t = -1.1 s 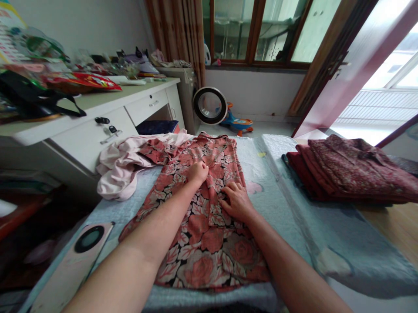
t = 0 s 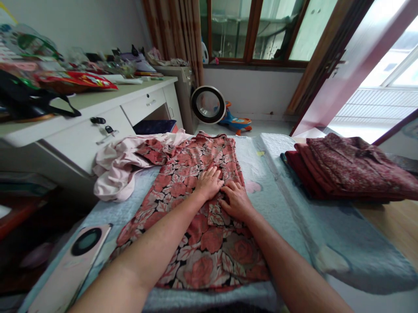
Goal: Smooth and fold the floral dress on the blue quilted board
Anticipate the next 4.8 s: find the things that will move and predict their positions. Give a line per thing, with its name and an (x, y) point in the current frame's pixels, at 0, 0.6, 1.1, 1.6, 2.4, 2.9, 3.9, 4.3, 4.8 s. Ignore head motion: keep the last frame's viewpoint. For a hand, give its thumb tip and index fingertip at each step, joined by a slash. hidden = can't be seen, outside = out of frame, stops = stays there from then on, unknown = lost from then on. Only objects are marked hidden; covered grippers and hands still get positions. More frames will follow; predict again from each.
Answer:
left hand: (222, 181)/(220, 172) (220, 188)/(223, 183) (220, 201)/(222, 189) (218, 202)/(222, 191) (226, 212)/(223, 206) (225, 212)/(228, 207) (229, 215)/(235, 213) stops
right hand: (219, 201)/(219, 193) (221, 201)/(220, 193) (222, 199)/(219, 192) (222, 200)/(219, 194) (226, 197)/(220, 194) (227, 194)/(223, 191) (230, 192)/(225, 189) (231, 190)/(226, 189) (231, 184)/(229, 188)

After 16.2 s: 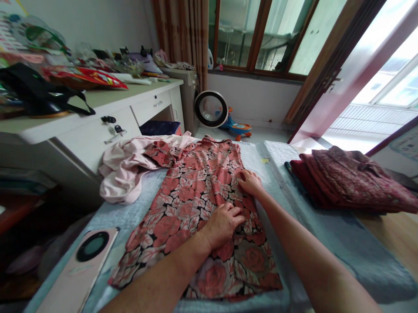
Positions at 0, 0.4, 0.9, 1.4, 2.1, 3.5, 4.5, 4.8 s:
right hand: (240, 180)/(239, 172) (233, 175)/(233, 168) (240, 172)/(240, 166) (245, 181)/(244, 177) (250, 196)/(246, 190) (247, 200)/(240, 193) (254, 198)/(248, 192) (252, 198)/(247, 190)

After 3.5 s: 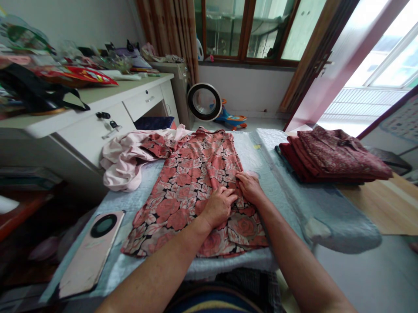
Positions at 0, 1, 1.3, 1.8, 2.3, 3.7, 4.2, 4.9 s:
right hand: (240, 181)/(234, 176) (246, 179)/(241, 175) (244, 179)/(240, 173) (244, 180)/(239, 176) (245, 180)/(239, 175) (225, 178)/(225, 176) (225, 179)/(224, 172) (227, 178)/(220, 178)

